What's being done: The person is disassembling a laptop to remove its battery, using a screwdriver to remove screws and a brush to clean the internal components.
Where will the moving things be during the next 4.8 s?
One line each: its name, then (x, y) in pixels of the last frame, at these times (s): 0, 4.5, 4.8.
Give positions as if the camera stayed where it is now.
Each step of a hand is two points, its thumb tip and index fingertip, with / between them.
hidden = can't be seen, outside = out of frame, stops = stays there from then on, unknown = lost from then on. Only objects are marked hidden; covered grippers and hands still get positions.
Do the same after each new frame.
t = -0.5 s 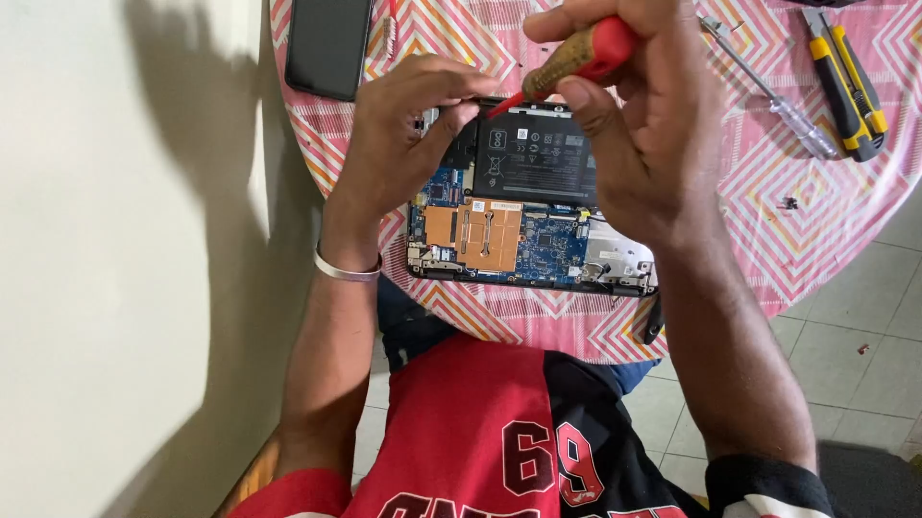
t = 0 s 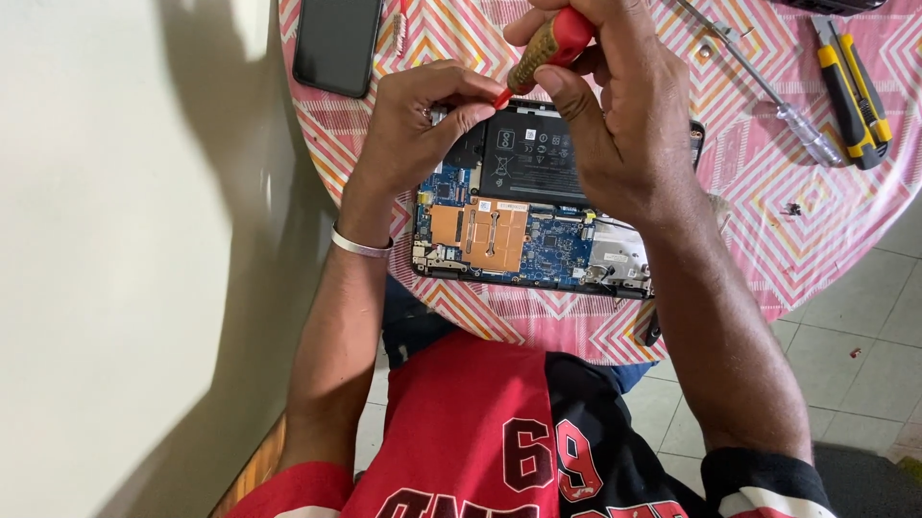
red screwdriver with olive-brown grip: (527, 72) (535, 43) (671, 40)
left hand: (492, 102)/(504, 93) (557, 68)/(526, 41) (470, 111)/(481, 113)
right hand: (548, 74)/(530, 15) (503, 60)/(542, 59) outside/(789, 7)

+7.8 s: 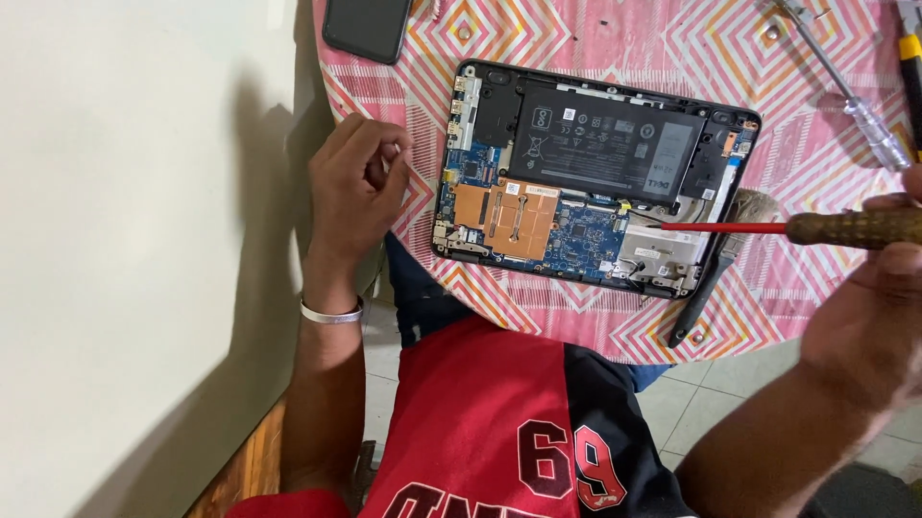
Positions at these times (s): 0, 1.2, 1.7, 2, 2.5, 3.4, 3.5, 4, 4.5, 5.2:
red screwdriver with olive-brown grip: (807, 229) (530, 154) (524, 162) (516, 153) (530, 136) (557, 145) (561, 146) (517, 152) (531, 145) (528, 151)
left hand: (406, 146)/(409, 148) (514, 161)/(519, 151) (542, 181)/(527, 155) (540, 166)/(544, 135) (577, 153)/(541, 142) (555, 181)/(554, 162) (565, 165)/(538, 133) (546, 167)/(542, 143) (549, 172)/(522, 158) (549, 177)/(535, 151)
right hand: (904, 239)/outside (543, 165)/(527, 99) (519, 177)/(501, 115) (503, 174)/(488, 142) (509, 132)/(526, 129) (534, 165)/(531, 181) (541, 143)/(519, 119) (478, 178)/(483, 141) (528, 126)/(496, 116) (513, 178)/(530, 134)

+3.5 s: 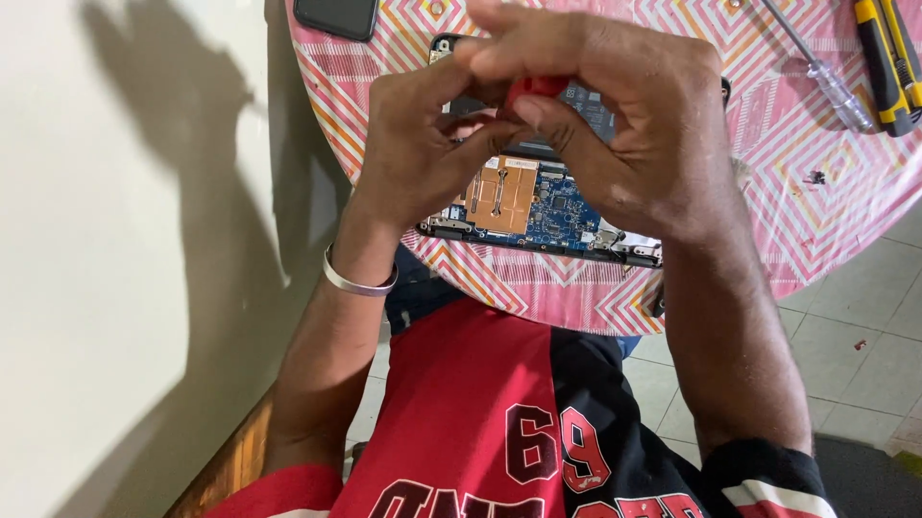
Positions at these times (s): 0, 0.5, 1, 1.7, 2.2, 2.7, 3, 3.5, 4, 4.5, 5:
red screwdriver with olive-brown grip: (527, 94) (484, 99) (499, 96) (495, 98) (486, 89) (477, 98) (479, 101) (475, 104) (470, 107) (488, 104) (476, 85)
left hand: (534, 117)/(507, 88) (515, 117)/(511, 98) (519, 125)/(492, 117) (517, 125)/(505, 107) (542, 125)/(490, 86) (496, 129)/(489, 114) (511, 128)/(487, 104) (497, 132)/(484, 105) (515, 127)/(487, 101) (531, 126)/(492, 41) (521, 98)/(501, 73)
right hand: (505, 84)/(482, 58) (444, 116)/(448, 83) (494, 71)/(460, 61) (479, 116)/(495, 75) (527, 56)/(502, 88) (437, 104)/(456, 84) (467, 95)/(461, 83) (470, 124)/(459, 79) (453, 155)/(460, 94) (500, 53)/(471, 85) (467, 104)/(473, 52)

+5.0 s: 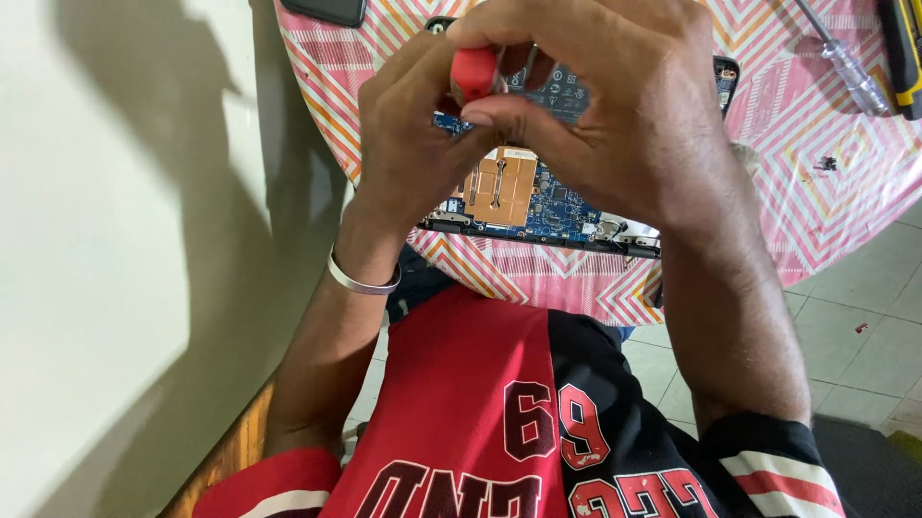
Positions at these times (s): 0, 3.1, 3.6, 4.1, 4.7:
red screwdriver with olive-brown grip: (471, 81) hidden hidden outside (898, 27)
left hand: (520, 90)/(499, 64) (487, 162)/(482, 169) (377, 102)/(377, 104) (406, 79)/(417, 80) (677, 50)/(717, 36)

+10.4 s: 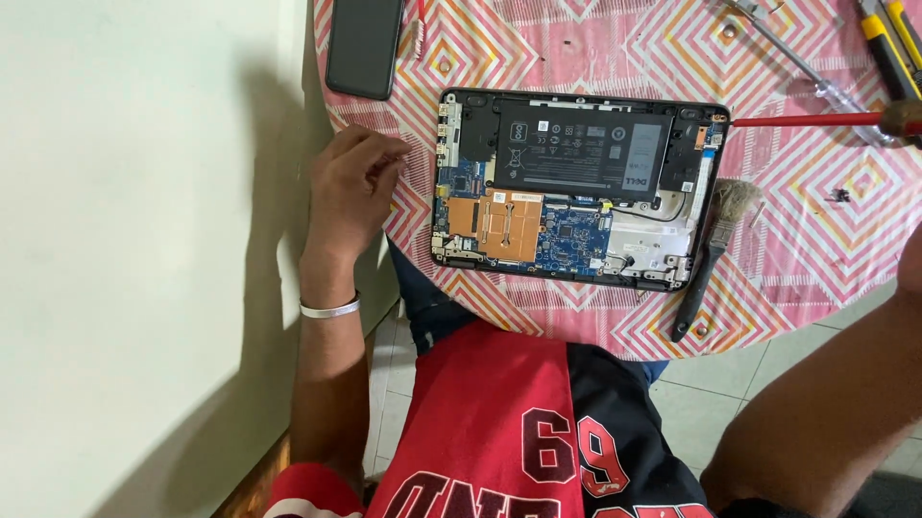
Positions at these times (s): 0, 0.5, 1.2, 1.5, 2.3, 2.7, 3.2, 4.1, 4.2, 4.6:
red screwdriver with olive-brown grip: hidden hidden (825, 197) (867, 212) (771, 191) (788, 199) (797, 247) (752, 229) stops
left hand: (398, 157)/(408, 149) (388, 162)/(395, 146) (565, 133)/(582, 122) (559, 181)/(600, 106) (577, 185)/(610, 99) (592, 166)/(587, 104) (463, 166)/(460, 158) (494, 179)/(492, 170) stops

